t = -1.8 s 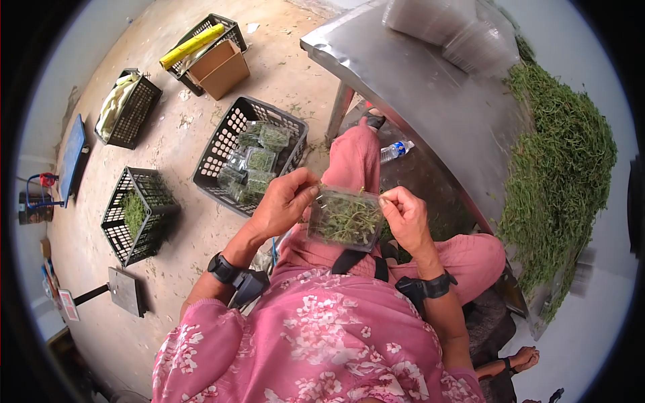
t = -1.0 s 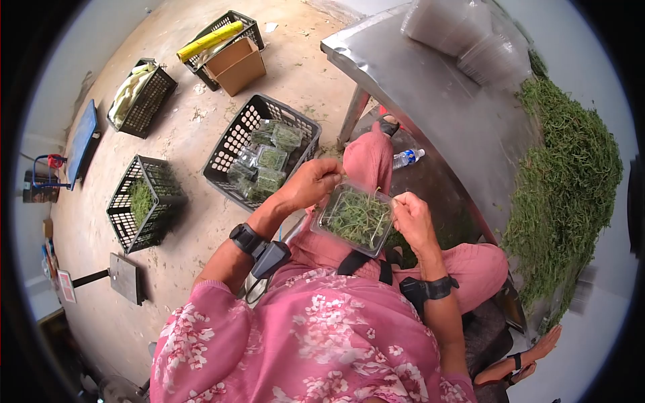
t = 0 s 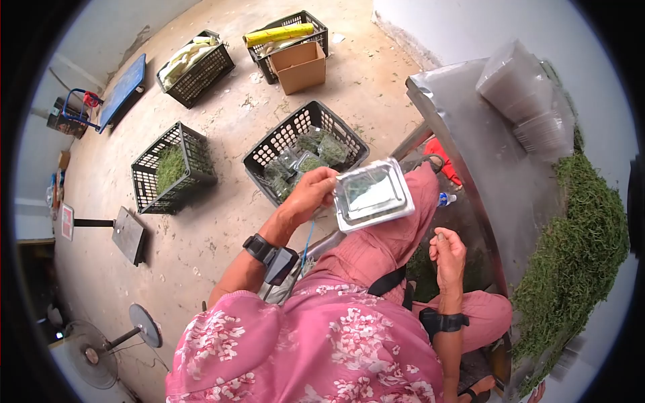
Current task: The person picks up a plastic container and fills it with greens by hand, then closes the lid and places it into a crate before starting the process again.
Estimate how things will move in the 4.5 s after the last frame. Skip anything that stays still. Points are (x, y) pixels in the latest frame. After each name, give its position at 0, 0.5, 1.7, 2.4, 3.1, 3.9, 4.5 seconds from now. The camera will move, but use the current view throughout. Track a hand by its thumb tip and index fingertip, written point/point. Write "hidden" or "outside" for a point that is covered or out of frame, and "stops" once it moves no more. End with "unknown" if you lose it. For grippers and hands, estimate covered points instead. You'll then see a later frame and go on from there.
clear clamshell container packed with greens: (372, 194) (289, 195) (307, 185) stops
left hand: (334, 179)/(337, 182) (275, 208)/(278, 206) (355, 184)/(354, 185) (423, 219)/(424, 216) (427, 210)/(425, 207) (426, 196)/(423, 191) (426, 194)/(422, 188)
right hand: (438, 235)/(434, 230) (426, 241)/(423, 237) (420, 251)/(421, 248) (510, 282)/(511, 276) (576, 183)/(577, 180) (516, 68)/(517, 73) (516, 73)/(512, 76)

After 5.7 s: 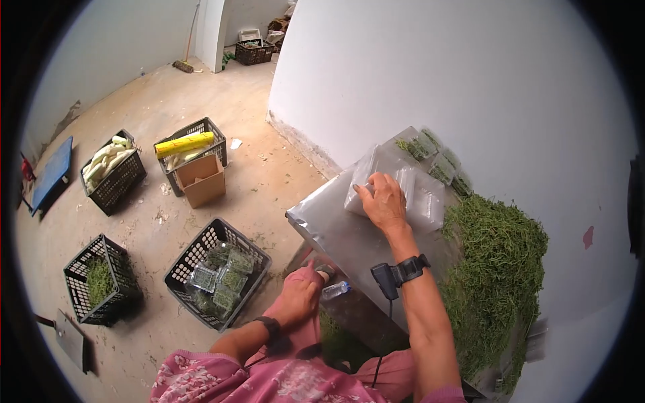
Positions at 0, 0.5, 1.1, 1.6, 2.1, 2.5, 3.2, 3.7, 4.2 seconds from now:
clear plastic clamshell container: hidden hidden hidden hidden (379, 204) (377, 197) (390, 187) (441, 187) (506, 258)
left hand: (316, 294)/(318, 282) (322, 288)/(321, 282) (354, 224)/(345, 199) (357, 223)/(345, 199) (357, 224)/(343, 200) (356, 224)/(343, 201) (369, 226)/(368, 204) (385, 234)/(386, 218) (382, 216)/(389, 196)
right hand: (361, 185)/(372, 186) (360, 200)/(370, 200) (352, 205)/(358, 203) (352, 207)/(358, 204) (358, 214)/(360, 200) (367, 210)/(373, 181) (385, 205)/(392, 184) (455, 201)/(457, 192) (498, 273)/(508, 264)

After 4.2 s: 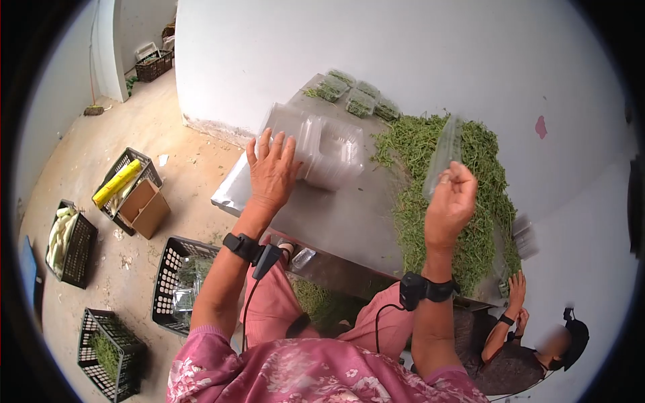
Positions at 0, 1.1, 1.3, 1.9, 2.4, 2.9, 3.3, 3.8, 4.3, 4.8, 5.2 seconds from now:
clear plastic clamshell container: (443, 159) (364, 221) (364, 220) (357, 216) (359, 219) (357, 221) (359, 213) (365, 211) (368, 216) stops
left hand: (297, 164)/(294, 142) (346, 227)/(341, 216) (346, 227)/(341, 216) (343, 226)/(337, 215) (343, 226)/(338, 215) (342, 226)/(336, 216) (343, 225)/(338, 216) (347, 226)/(342, 217) (349, 226)/(344, 218) (351, 226)/(345, 216) (353, 226)/(346, 221)
right hand: (440, 178)/(448, 165) (412, 252)/(418, 238) (408, 267)/(408, 250) (446, 263)/(445, 260) (472, 246)/(482, 224) (473, 227)/(477, 199) (466, 226)/(463, 210) (465, 217)/(473, 200) (453, 225)/(459, 208) (416, 246)/(420, 222) (414, 244)/(418, 221)

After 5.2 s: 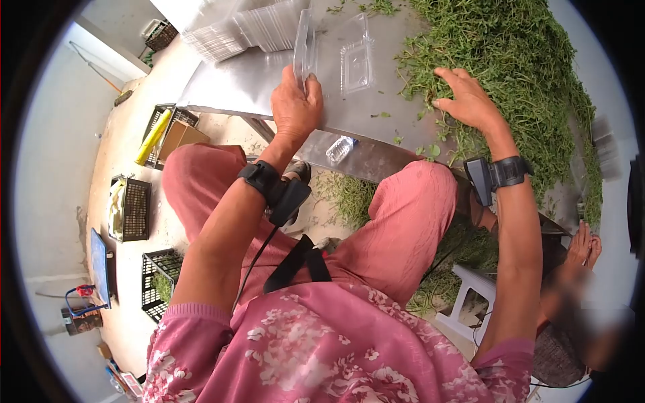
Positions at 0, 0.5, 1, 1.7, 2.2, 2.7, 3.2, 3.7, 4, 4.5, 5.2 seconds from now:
clear plastic clamshell container: (340, 55) (341, 56) (347, 64) (349, 66) (339, 69) (319, 66) (326, 73) (321, 75) (319, 74) (322, 76) (315, 76)
handful of green sprigs: hidden hidden hidden hidden hidden hidden hidden hidden hidden (448, 43) (336, 83)
left hand: (312, 77)/(303, 75) (315, 77)/(305, 75) (318, 79)/(309, 70) (317, 87)/(305, 69) (305, 81)/(297, 64) (295, 80)/(284, 63) (297, 90)/(298, 78) (298, 96)/(297, 81) (300, 91)/(299, 83) (306, 94)/(307, 84) (303, 95)/(303, 83)
right hand: (439, 103)/(439, 69) (439, 102)/(438, 69) (440, 101)/(439, 70) (439, 103)/(439, 72) (459, 60)/(454, 48) (440, 71)/(460, 46) (453, 64)/(459, 58) (432, 94)/(453, 60) (421, 109)/(429, 80) (452, 43)/(456, 30) (351, 63)/(360, 51)

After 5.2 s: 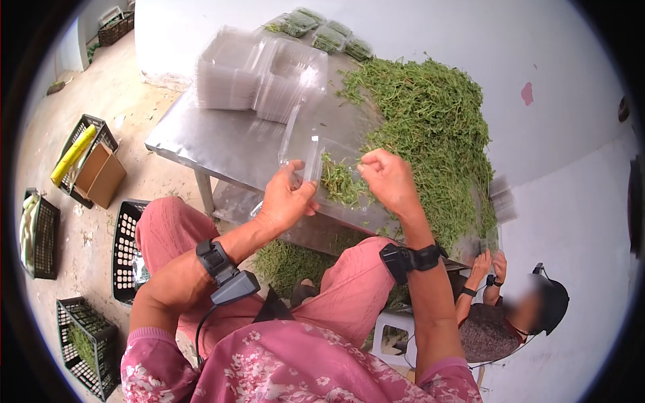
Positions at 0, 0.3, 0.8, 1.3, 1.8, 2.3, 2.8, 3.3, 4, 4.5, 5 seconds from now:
handful of green sprigs: hidden hidden hidden hidden hidden hidden hidden hidden (403, 163) (364, 156) (331, 170)
right hand: (360, 167)/(364, 157) (336, 167)/(340, 164) (349, 168)/(357, 158) (367, 170)/(359, 163) (336, 195)/(329, 189) (354, 157)/(348, 142) (354, 154)/(351, 140) (374, 157)/(374, 145) (406, 162)/(404, 155) (373, 152)/(375, 143) (328, 185)/(334, 172)

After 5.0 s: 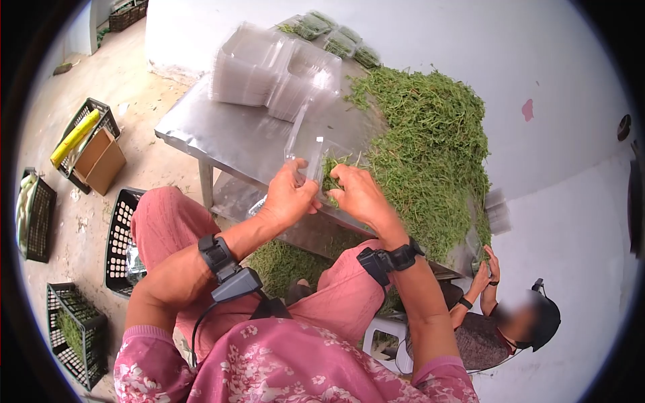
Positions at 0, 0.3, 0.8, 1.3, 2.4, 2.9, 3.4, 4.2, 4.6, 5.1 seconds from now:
right hand: (333, 186)/(340, 174) (346, 179)/(348, 172) (350, 182)/(342, 174) (356, 171)/(357, 164) (335, 191)/(327, 188) (365, 161)/(367, 169) (368, 162)/(368, 163) (340, 189)/(339, 185) (375, 165)/(382, 161) (376, 161)/(379, 164)

